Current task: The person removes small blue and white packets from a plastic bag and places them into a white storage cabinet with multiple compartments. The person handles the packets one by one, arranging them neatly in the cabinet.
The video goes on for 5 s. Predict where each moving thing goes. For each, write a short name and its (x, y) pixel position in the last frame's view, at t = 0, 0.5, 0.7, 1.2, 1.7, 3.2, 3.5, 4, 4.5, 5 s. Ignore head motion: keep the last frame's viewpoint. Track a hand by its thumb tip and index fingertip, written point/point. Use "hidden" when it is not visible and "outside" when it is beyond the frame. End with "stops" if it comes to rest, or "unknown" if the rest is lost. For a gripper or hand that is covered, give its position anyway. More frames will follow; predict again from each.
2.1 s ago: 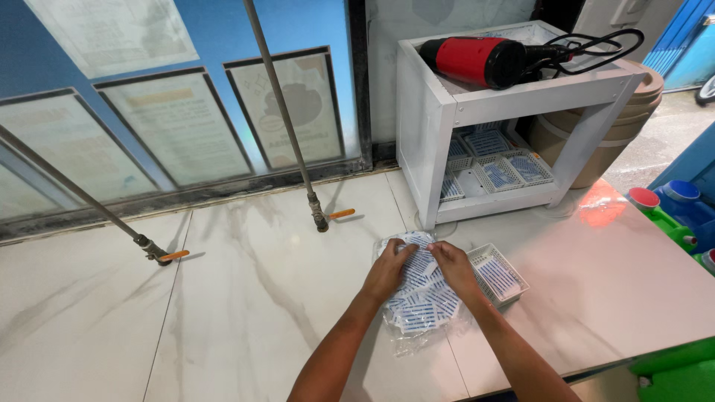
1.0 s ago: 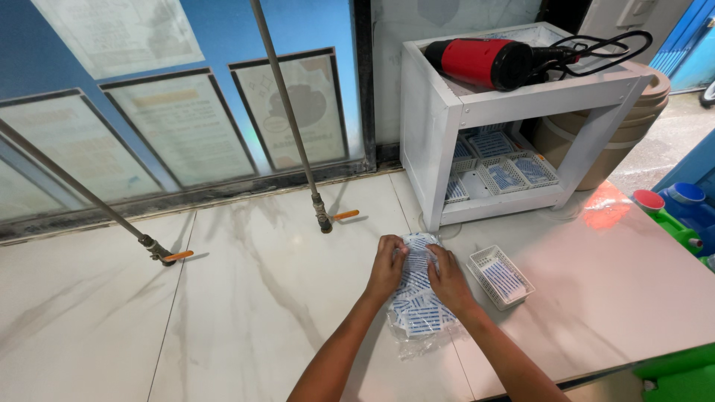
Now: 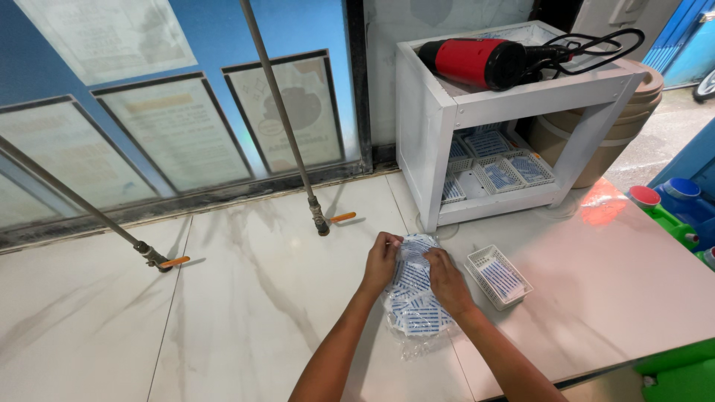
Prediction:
stack of blue and white packets: (414, 266) (417, 256) (417, 265) (425, 259) (424, 262) (425, 267) (425, 269) (424, 253) (429, 254) (425, 264)
left hand: (397, 240)/(397, 242) (378, 232)/(379, 232) (404, 255)/(411, 243) (409, 263)/(423, 241) (408, 266)/(423, 240) (408, 264)/(422, 243) (406, 268)/(422, 253) (396, 254)/(403, 240) (410, 254)/(419, 240) (409, 269)/(422, 244)
right hand: (432, 266)/(426, 253) (432, 259)/(432, 240) (430, 258)/(430, 234) (436, 263)/(433, 236) (435, 265)/(431, 239) (439, 265)/(439, 257) (448, 261)/(446, 246) (468, 246)/(464, 243) (451, 263)/(451, 238) (436, 272)/(431, 250)

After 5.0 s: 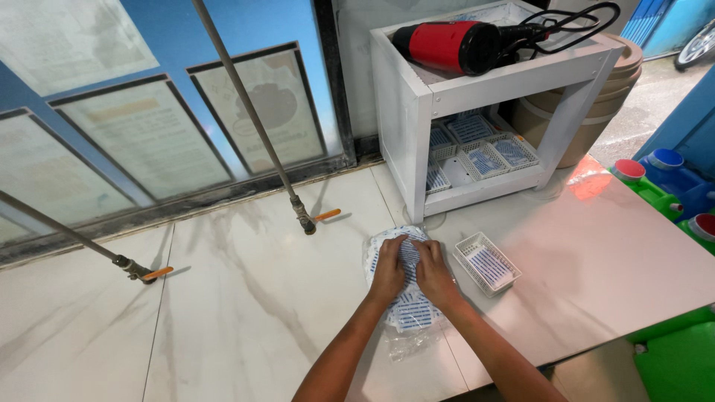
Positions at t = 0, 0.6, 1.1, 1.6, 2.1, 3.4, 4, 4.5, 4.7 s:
small white plastic basket: (487, 262) (487, 262) (499, 264) (494, 265) (497, 196) (458, 166) stops
clear plastic bag of packets: (410, 301) (410, 301) (410, 301) (410, 301) (410, 301) (410, 301) (411, 274) stops
stack of blue and white packets: (410, 257) (468, 250) (486, 271) (491, 273) (497, 203) (454, 167) stops
left hand: (395, 264)/(405, 238) (455, 241)/(456, 227) (473, 255)/(478, 252) (477, 262)/(486, 260) (453, 217)/(467, 209) (390, 255)/(396, 245) (425, 313)/(415, 285) (423, 303)/(421, 289) (423, 305)/(419, 285)
right hand: (421, 264)/(415, 243) (484, 253)/(481, 239) (503, 276)/(500, 261) (512, 269)/(510, 258) (526, 203)/(526, 197) (466, 183)/(462, 178) (446, 277)/(437, 270) (452, 295)/(441, 283) (451, 295)/(440, 281)

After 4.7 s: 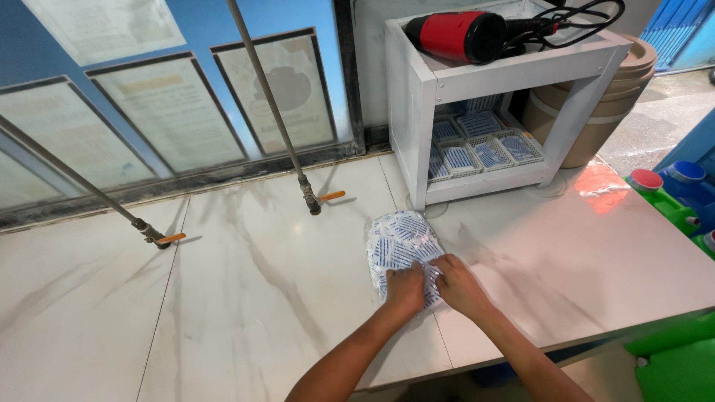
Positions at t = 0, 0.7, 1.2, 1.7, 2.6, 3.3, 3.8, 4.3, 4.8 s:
clear plastic bag of packets: (403, 251) (406, 277) stops
stack of blue and white packets: hidden (386, 240) (394, 232) (397, 235) (428, 237) (554, 274) (674, 374) outside (565, 295)
left hand: (415, 287)/(413, 268) (379, 241)/(377, 239) (390, 238)/(388, 226) (397, 236)/(393, 227) (415, 234)/(412, 226) (543, 270)/(538, 259) (669, 365)/(663, 345) outside/(700, 390) (552, 285)/(543, 274)
right hand: (441, 277)/(432, 263) (427, 251)/(429, 239) (409, 218)/(417, 208) (414, 220)/(416, 211) (455, 237)/(456, 233) (580, 294)/(584, 296) outside outside (608, 307)/(596, 293)

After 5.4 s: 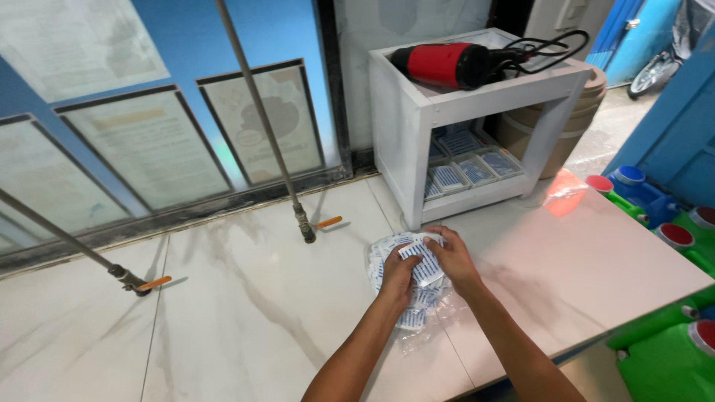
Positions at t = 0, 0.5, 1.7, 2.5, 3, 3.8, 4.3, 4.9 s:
stack of blue and white packets: (421, 260) (411, 256) (410, 251) (406, 257) (404, 258) (451, 161) hidden hidden
left hand: (420, 257)/(414, 244) (409, 253)/(405, 241) (402, 260)/(408, 232) (392, 244)/(393, 244) (392, 268)/(395, 238) (444, 227)/(441, 213) (406, 243)/(403, 234) (403, 267)/(403, 262)
right hand: (430, 244)/(429, 234) (420, 248)/(442, 226) (418, 257)/(413, 240) (418, 265)/(410, 246) (414, 264)/(406, 248) (463, 159)/(461, 154) (430, 151)/(432, 148) (444, 178)/(438, 179)

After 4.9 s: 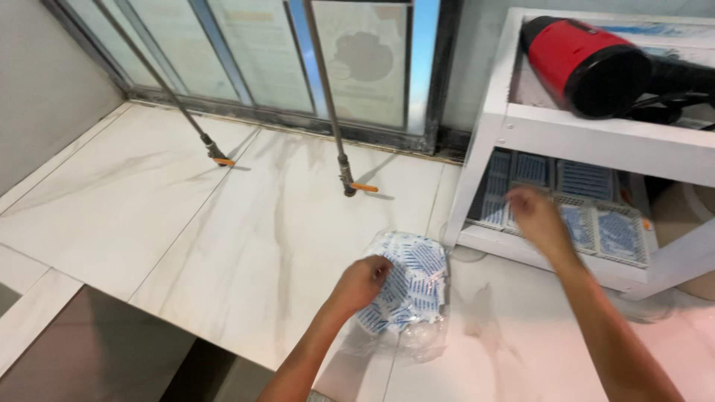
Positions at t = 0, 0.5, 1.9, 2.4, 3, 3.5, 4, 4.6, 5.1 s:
stack of blue and white packets: hidden hidden hidden hidden (358, 260) (351, 272) (350, 273) (381, 269) (405, 273)
left hand: (383, 272)/(388, 267) (372, 303)/(384, 296) (370, 313)/(376, 306) (366, 290)/(369, 288) (352, 257)/(354, 253) (346, 272)/(350, 266) (348, 270)/(355, 268) (376, 264)/(381, 263) (392, 272)/(392, 243)
right hand: (512, 207)/(506, 204) (404, 312)/(405, 304) (390, 311)/(396, 300) (390, 309)/(402, 281) (392, 318)/(391, 313) (392, 285)/(400, 275) (388, 279)/(391, 280) (413, 279)/(419, 271) (462, 268)/(469, 263)

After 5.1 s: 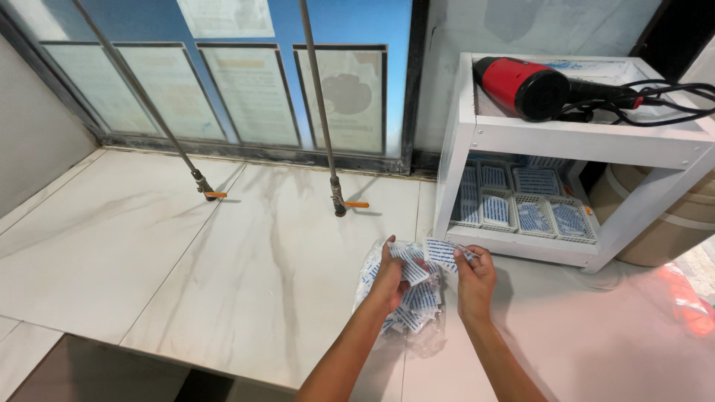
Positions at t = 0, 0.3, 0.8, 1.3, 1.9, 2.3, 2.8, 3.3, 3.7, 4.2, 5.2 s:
clear plastic bag of packets: (409, 299) (409, 299) (409, 299) (409, 299) (409, 299) (409, 299) (409, 299) (409, 299) (398, 287) (393, 304) (393, 304)
stack of blue and white packets: (410, 265) (406, 261) (398, 269) (366, 273) (362, 269) (361, 269) (359, 272) (358, 274) (369, 262) (401, 273) (401, 261)
left hand: (400, 264)/(394, 241) (387, 243)/(402, 243) (381, 253)/(390, 239) (366, 260)/(367, 240) (357, 251)/(360, 238) (355, 253)/(362, 245) (358, 257)/(362, 250) (358, 263)/(359, 249) (368, 260)/(370, 245) (392, 238)/(392, 230) (398, 241)/(382, 226)
right hand: (459, 251)/(463, 246) (416, 279)/(410, 265) (404, 252)/(403, 244) (406, 330)/(411, 321) (388, 306)/(390, 297) (396, 301)/(405, 288) (392, 288)/(397, 280) (394, 298)/(398, 297) (400, 296)/(401, 292) (406, 275)/(409, 277) (397, 273)/(415, 254)

